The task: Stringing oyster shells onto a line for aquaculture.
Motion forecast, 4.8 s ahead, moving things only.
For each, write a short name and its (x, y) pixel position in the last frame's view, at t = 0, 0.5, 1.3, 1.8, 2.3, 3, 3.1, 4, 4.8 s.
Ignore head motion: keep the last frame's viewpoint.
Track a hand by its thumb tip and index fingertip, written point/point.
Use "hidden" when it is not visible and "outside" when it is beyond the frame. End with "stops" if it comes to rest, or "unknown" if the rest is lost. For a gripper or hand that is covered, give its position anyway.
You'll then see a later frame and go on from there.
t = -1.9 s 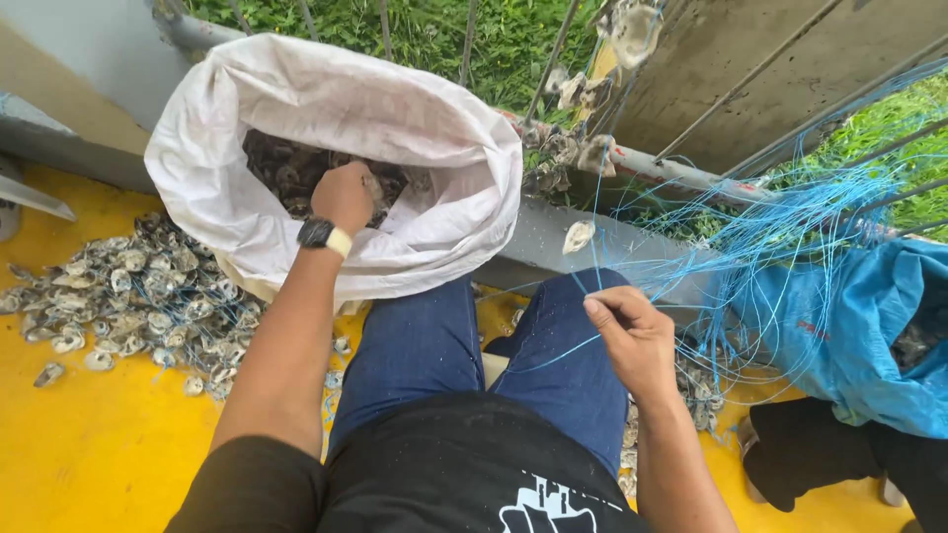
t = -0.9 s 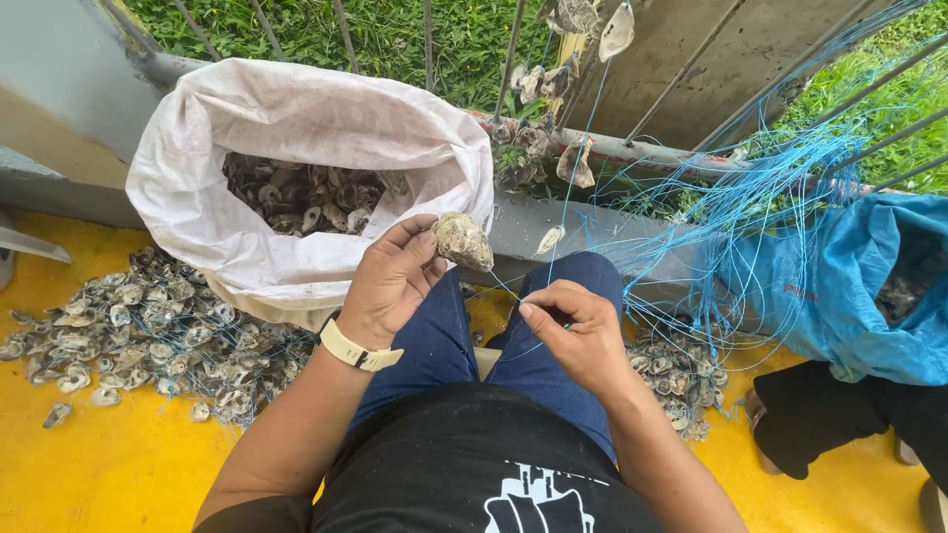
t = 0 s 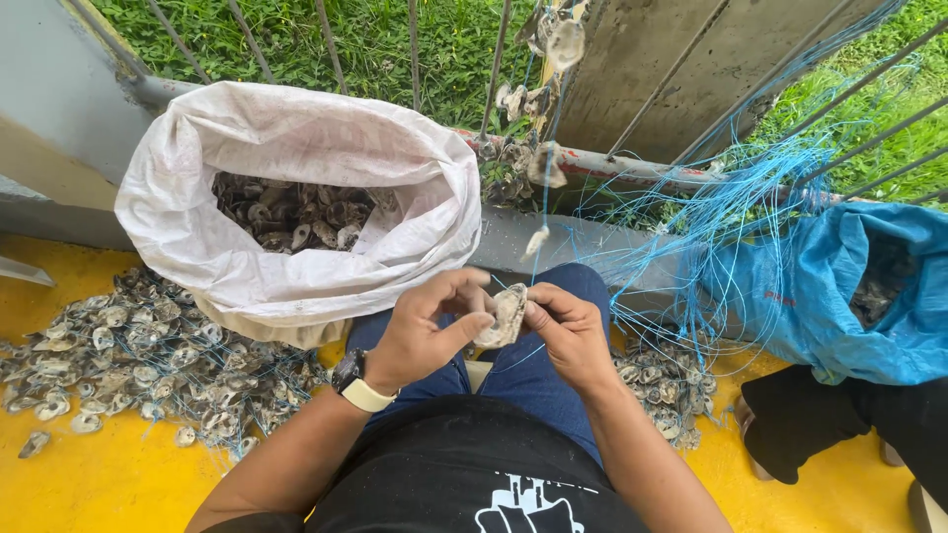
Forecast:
oyster shell: (504, 315) (497, 323) (504, 314) (510, 313) (515, 311) (500, 319) (502, 327) (515, 328) (526, 338)
bunch of blue lines strung with oyster shells: (539, 141) (532, 141) (530, 148) (539, 153) (540, 156) (552, 148) (552, 147) (544, 145) (544, 119)
left hand: (487, 324)/(491, 291) (498, 317)/(504, 303) (515, 296)/(517, 288) (510, 314)/(517, 301) (511, 306)/(523, 295) (503, 297)/(501, 295) (505, 307)/(508, 299) (515, 310)/(518, 300) (527, 314)/(526, 306)
right hand: (526, 308)/(514, 300) (520, 315)/(512, 310) (521, 304)/(512, 299) (531, 308)/(528, 310) (534, 306)/(531, 304) (532, 303)/(540, 311) (535, 299)/(541, 306) (533, 311)/(531, 311) (545, 317)/(545, 315)

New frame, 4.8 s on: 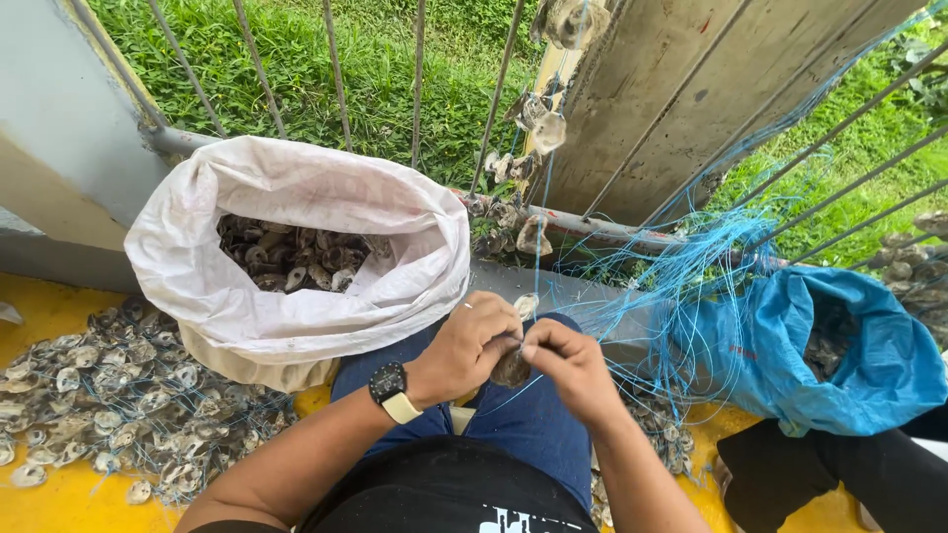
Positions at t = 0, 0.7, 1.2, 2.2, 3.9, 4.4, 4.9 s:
oyster shell: (511, 366) (500, 374) (493, 379) hidden hidden hidden hidden
bunch of blue lines strung with oyster shells: (529, 170) (536, 176) (541, 174) (526, 126) (536, 74) (538, 60) (545, 68)
left hand: (512, 343)/(512, 335) (498, 337)/(500, 329) (498, 361)/(507, 356) (481, 354)/(474, 349) outside outside outside
right hand: (529, 347)/(528, 346) (509, 346)/(511, 345) (512, 355)/(519, 354) (488, 351)/(492, 335) unknown

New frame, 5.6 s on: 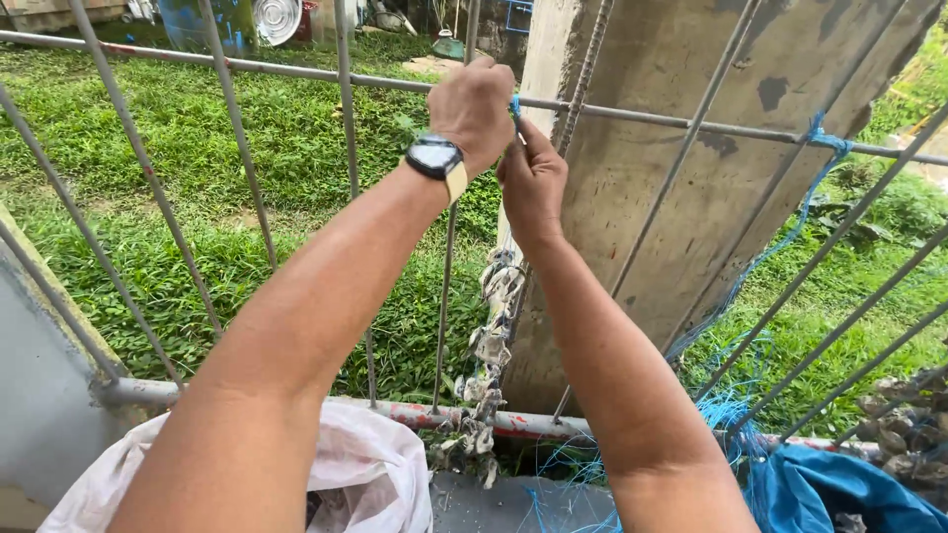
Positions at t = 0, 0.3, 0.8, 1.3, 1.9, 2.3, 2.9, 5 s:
bunch of blue lines strung with oyster shells: (490, 348) (487, 350) (480, 349) (472, 344) (471, 339) (476, 338) (476, 340) hidden
left hand: (502, 100)/(498, 103) (486, 94)/(481, 104) (500, 113)/(494, 105) (503, 99)/(496, 98) (502, 102)/(493, 109) (476, 96)/(478, 95) (501, 115)/(498, 110) unknown
right hand: (509, 137)/(508, 113) (515, 140)/(505, 126) (525, 119)/(507, 117) (517, 108)/(509, 103) (522, 109)/(516, 105) (515, 126)/(513, 128) (523, 125)/(520, 136) unknown

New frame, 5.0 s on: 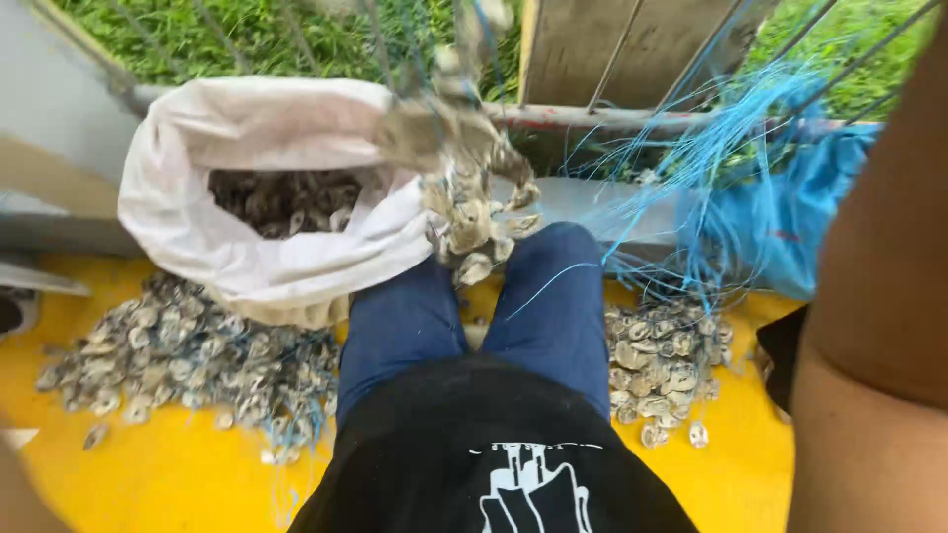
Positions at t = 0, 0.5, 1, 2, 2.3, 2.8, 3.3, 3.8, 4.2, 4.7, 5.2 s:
bundle of blue nylon lines: (718, 148) (718, 148) (718, 148) (718, 148) (718, 148) (739, 121) (682, 35) (526, 62) (534, 322) (588, 308) (583, 319)

